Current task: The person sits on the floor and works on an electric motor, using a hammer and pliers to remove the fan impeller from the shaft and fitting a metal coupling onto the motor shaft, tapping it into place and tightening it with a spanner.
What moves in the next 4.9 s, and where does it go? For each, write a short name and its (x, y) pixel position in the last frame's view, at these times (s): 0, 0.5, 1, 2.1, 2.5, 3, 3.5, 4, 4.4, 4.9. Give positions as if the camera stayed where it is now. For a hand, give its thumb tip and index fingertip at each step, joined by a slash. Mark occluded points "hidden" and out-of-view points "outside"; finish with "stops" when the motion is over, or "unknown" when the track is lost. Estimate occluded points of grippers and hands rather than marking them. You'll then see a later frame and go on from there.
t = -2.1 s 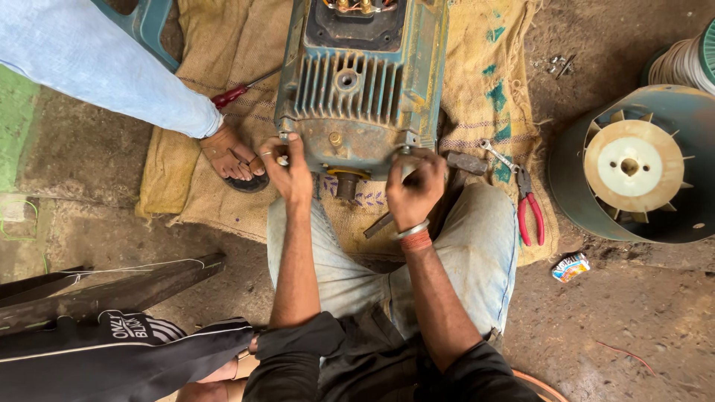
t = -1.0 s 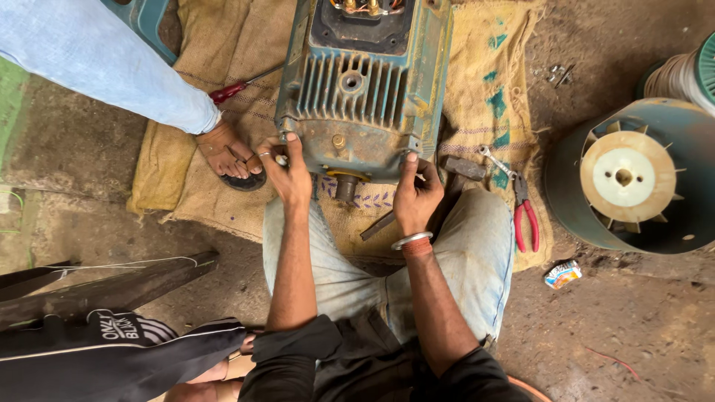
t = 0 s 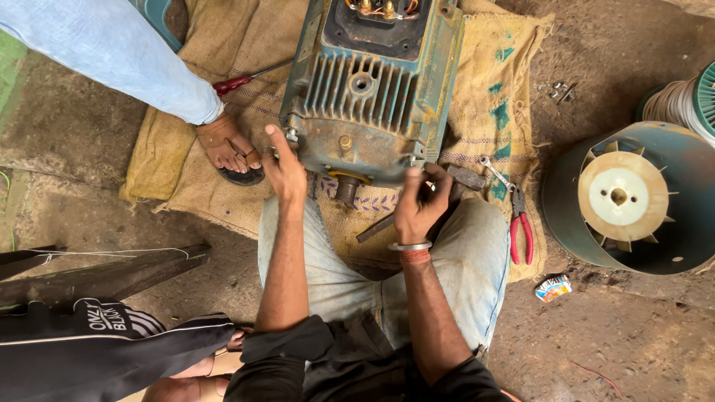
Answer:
large steel bolt: (412, 161) (410, 164) (411, 161) (412, 166) (413, 168) (410, 169) (394, 206) (360, 243) (361, 231) (355, 231)
large steel bolt: (292, 135) (289, 133) (291, 136) (292, 140) (292, 142) (289, 145) (281, 148) (287, 140) (288, 141) (287, 175)
left hand: (277, 130)/(295, 145) (282, 131)/(294, 146) (277, 132)/(298, 153) (275, 133)/(292, 153) (279, 138)/(296, 161) (277, 140)/(286, 155) (267, 138)/(282, 160) (268, 135)/(283, 154) (273, 133)/(294, 152) (284, 182)/(298, 189)
right hand: (413, 169)/(419, 169) (404, 168)/(413, 178) (410, 167)/(416, 170) (400, 177)/(419, 177) (411, 173)/(421, 176) (394, 175)/(408, 184) (401, 201)/(393, 191) (371, 222)/(364, 214) (365, 218)/(358, 213) (361, 216)/(351, 212)

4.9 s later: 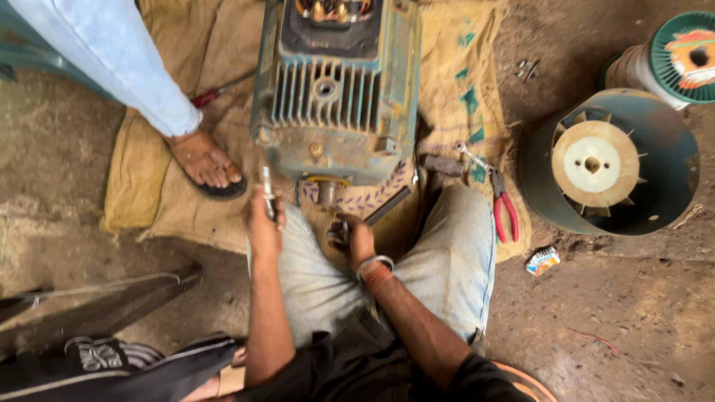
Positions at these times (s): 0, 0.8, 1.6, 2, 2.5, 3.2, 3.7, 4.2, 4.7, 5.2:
silver open-ended spanner: (476, 159) (476, 159) (469, 170) (422, 177) (376, 183) (378, 181) (379, 179) (379, 186) (386, 203) (396, 226)
large steel bolt: (343, 231) (425, 250) hidden hidden hidden hidden hidden hidden hidden hidden
large steel bolt: (267, 184) (427, 222) hidden hidden hidden hidden hidden hidden hidden hidden
left hand: (265, 192)/(279, 198) (367, 259)/(365, 246) (309, 233)/(303, 227) (353, 226)/(350, 214) (385, 213)/(359, 181) (407, 204)/(356, 172) (395, 213)/(359, 174) (386, 220)/(360, 181) (349, 231)/(359, 193) (363, 188)/(370, 182)
right hand: (347, 215)/(336, 213) (443, 214)/(436, 214) (459, 175)/(467, 164) (430, 177)/(431, 174) (376, 188)/(380, 179) (380, 180)/(396, 178) (402, 173)/(391, 189) (403, 184)/(401, 197) (366, 213)/(372, 221) (430, 227)/(419, 239)

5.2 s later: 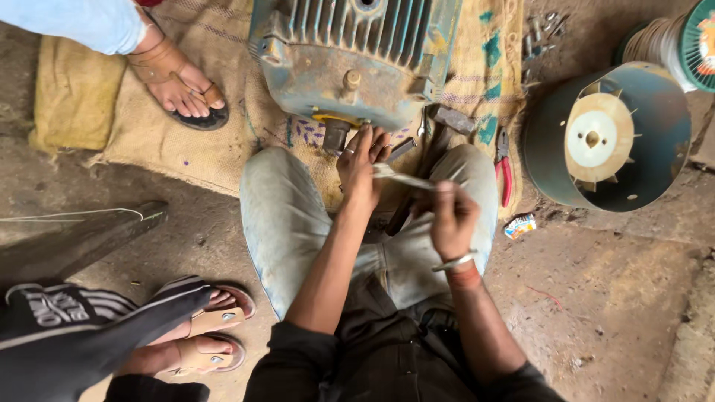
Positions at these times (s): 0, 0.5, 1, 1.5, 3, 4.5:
silver open-ended spanner: (411, 181) (419, 165) (418, 165) (416, 166) (427, 154) (425, 122)
small thin bolt: (368, 123) (353, 114) (341, 113) (348, 112) (352, 117) (358, 108)
left hand: (364, 133)/(371, 126) (344, 110)/(357, 117) (338, 116)/(344, 120) (343, 116)/(354, 116) (355, 123)/(343, 118) (348, 12)/(341, 51)
right hand: (440, 185)/(426, 196) (427, 187)/(413, 186) (425, 189)/(412, 191) (425, 186)/(411, 186) (430, 161)/(421, 167) (355, 105)/(353, 121)

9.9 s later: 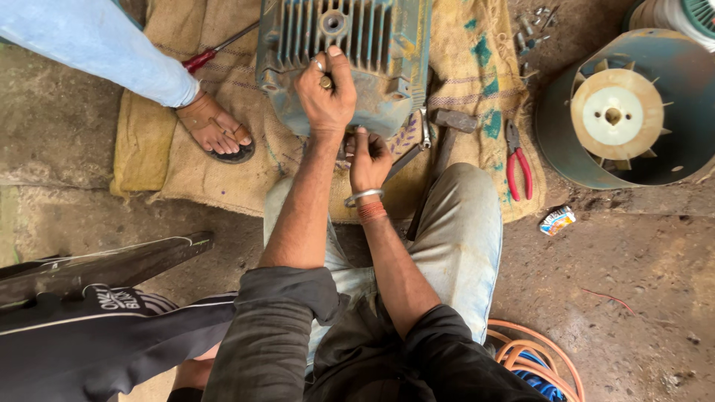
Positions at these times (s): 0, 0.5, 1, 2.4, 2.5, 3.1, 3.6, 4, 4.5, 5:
silver open-ended spanner: (425, 127) (425, 127) (425, 127) (425, 127) (425, 127) (419, 129) (413, 130) (349, 118) stops
small thin bolt: (360, 128) (360, 129) (358, 139) (475, 139) (452, 139) hidden hidden hidden hidden hidden
left hand: (337, 49)/(338, 82) (338, 49)/(338, 80) (340, 49)/(340, 83) (333, 85)/(323, 99) (337, 100)/(322, 98) (341, 145)/(314, 127) (346, 143)/(321, 117) (353, 150)/(325, 116) (367, 152)/(329, 118) (361, 140)/(316, 113)
right hand: (360, 124)/(361, 134) (354, 120)/(358, 129) (356, 139)/(360, 146) (462, 129)/(461, 121) (445, 135)/(445, 128) (411, 123)/(429, 117) (423, 147)/(421, 146) (368, 123)/(366, 114) (360, 120)/(356, 113) (370, 122)/(361, 106)

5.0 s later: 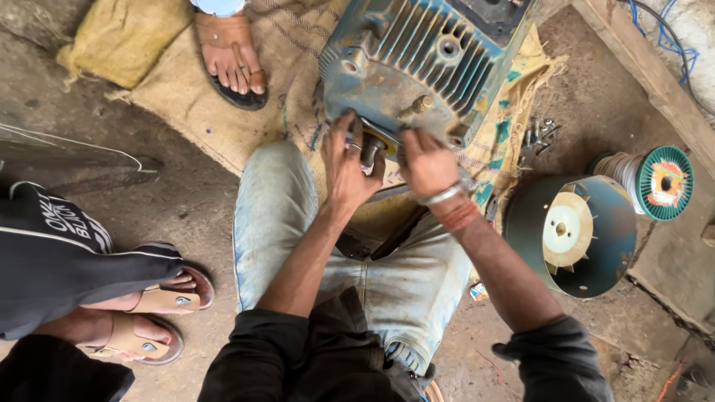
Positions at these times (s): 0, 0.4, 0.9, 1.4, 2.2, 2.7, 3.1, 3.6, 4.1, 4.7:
silver open-ended spanner: (382, 132) (396, 138) hidden hidden hidden (335, 125) (335, 128) (332, 141) (370, 196) (381, 173)
left hand: (381, 157)/(359, 113) (395, 142)/(397, 101) (388, 148)/(391, 99) (402, 137)/(398, 92) (371, 124)/(394, 91) (337, 125)/(333, 111) (340, 122)/(336, 109) (331, 143)/(332, 139) (371, 210)/(366, 175) (358, 113)/(351, 115)
right hand: (401, 147)/(403, 129) (413, 136)/(419, 110) (412, 129)/(416, 103) (412, 133)/(415, 104) (388, 126)/(390, 127) (362, 209)/(360, 204) (352, 213)/(352, 203) (351, 208)/(351, 200) (367, 191)/(358, 181) (367, 169)/(369, 159)

